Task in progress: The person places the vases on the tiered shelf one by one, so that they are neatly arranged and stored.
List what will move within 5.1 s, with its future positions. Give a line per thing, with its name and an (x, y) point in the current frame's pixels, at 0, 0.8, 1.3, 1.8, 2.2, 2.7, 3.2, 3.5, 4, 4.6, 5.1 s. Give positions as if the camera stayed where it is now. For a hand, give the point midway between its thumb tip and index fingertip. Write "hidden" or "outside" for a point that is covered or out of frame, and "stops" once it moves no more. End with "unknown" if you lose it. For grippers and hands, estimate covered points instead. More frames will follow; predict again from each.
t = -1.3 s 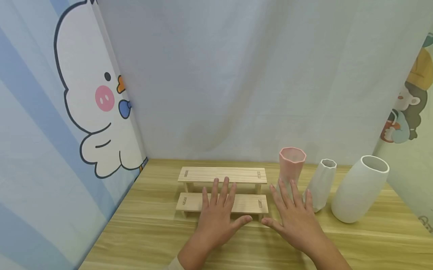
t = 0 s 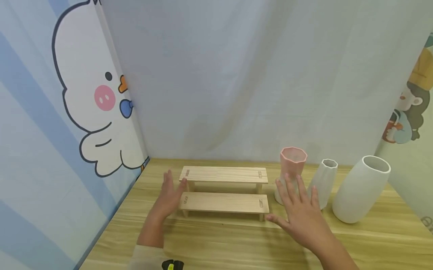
left hand: (176, 171) (181, 182) (185, 185) (186, 188) stops

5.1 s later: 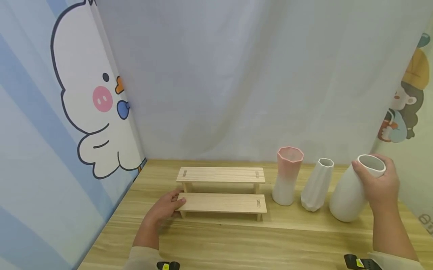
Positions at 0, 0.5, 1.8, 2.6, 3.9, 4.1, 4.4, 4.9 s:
large smooth white vase: (354, 189) (355, 190) (356, 196) (354, 207) (325, 219) (321, 221) (314, 219) (308, 220)
right hand: (352, 158) (352, 160) (358, 166) (351, 169) (320, 176) (317, 176) (310, 177) (304, 178)

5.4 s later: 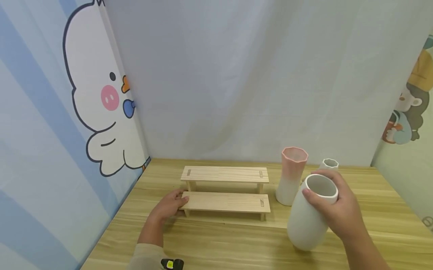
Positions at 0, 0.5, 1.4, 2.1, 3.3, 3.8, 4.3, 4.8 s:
large smooth white vase: (311, 214) (300, 214) (288, 213) (277, 211) (262, 207) (256, 204) (249, 203) (244, 203)
right hand: (301, 179) (290, 180) (277, 180) (266, 179) (252, 175) (246, 173) (239, 172) (233, 171)

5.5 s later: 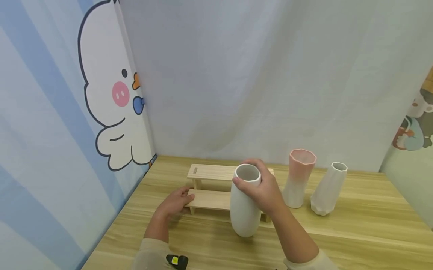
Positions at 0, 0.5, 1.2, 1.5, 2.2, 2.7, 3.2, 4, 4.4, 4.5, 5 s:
large smooth white vase: (246, 201) (242, 199) (238, 195) (236, 192) (237, 183) (237, 181) (235, 179) (232, 178) (230, 177) stops
right hand: (235, 170) (231, 168) (226, 163) (225, 160) (227, 152) (227, 148) (225, 148) (221, 147) (220, 146) stops

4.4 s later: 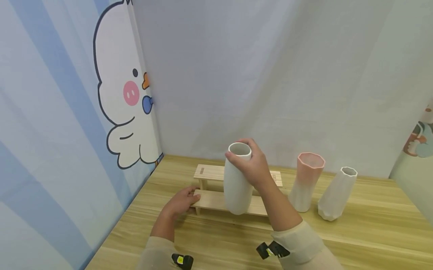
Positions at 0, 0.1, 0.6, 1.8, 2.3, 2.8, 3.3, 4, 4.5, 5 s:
large smooth white vase: (238, 178) (238, 178) (236, 177) (231, 176) (228, 176) (226, 176) (223, 175) (216, 175) (216, 174) (211, 175)
right hand: (228, 147) (228, 147) (226, 146) (220, 145) (217, 145) (214, 145) (211, 145) (203, 144) (203, 144) (200, 145)

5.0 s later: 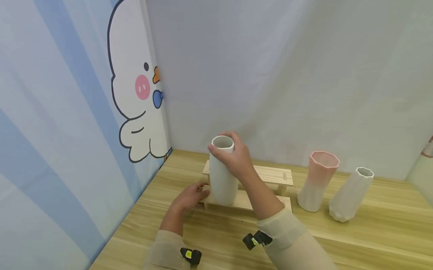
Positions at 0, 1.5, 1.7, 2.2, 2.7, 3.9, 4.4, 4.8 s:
right hand: (212, 141) (212, 142) (212, 142) (213, 141) (213, 142) (214, 139) (235, 136) (249, 139)

